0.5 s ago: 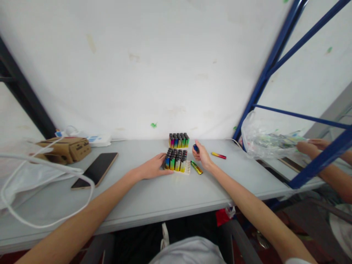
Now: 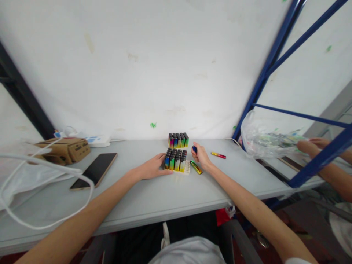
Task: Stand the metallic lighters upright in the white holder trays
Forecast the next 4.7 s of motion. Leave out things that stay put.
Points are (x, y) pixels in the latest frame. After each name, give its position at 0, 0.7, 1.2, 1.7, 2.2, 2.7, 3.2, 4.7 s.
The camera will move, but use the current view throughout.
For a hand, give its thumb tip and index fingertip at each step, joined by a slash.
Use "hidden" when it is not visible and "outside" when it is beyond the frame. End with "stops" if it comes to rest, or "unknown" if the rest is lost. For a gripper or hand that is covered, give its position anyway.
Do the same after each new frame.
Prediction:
blue gradient metallic lighter: (195, 150) (192, 148) (190, 154) (189, 157) (189, 157) (189, 157) (189, 157) hidden
green and gold metallic lighter: (196, 167) (196, 167) (196, 167) (197, 167) (199, 146) (202, 148) (200, 149) (189, 158)
right hand: (193, 142)/(196, 154) (192, 141)/(189, 146) (189, 157)/(192, 153) (195, 168)/(193, 159) (196, 149)/(196, 149) (195, 145)/(201, 153) (194, 147)/(199, 154) (211, 147)/(211, 148)

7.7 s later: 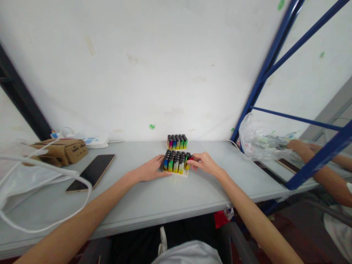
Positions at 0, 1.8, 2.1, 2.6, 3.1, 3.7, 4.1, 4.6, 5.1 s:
gold-edged smartphone: (93, 172) hidden (97, 155) (75, 156) (74, 158) (73, 160) (71, 169) (67, 174) (65, 174)
right hand: (187, 162)/(192, 168) (191, 156)/(195, 168) stops

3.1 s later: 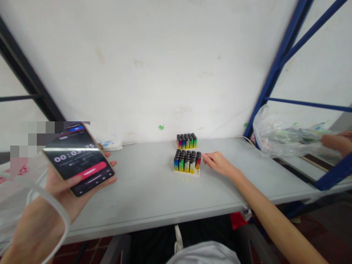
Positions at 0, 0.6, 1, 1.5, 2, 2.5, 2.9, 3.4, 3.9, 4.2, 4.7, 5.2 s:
gold-edged smartphone: (93, 160) (91, 162) (90, 170) (88, 175) (85, 176) (86, 178) (87, 177) (97, 167) (106, 171) stops
right hand: (201, 154)/(207, 167) (201, 155)/(206, 167) (201, 155)/(206, 167) (201, 155)/(207, 167) (201, 155)/(206, 167) (201, 156)/(207, 167) (201, 156)/(207, 167) (200, 155)/(206, 167) (193, 134)/(194, 136) (175, 140)/(176, 133) (177, 138)/(179, 141) (197, 128)/(192, 132)

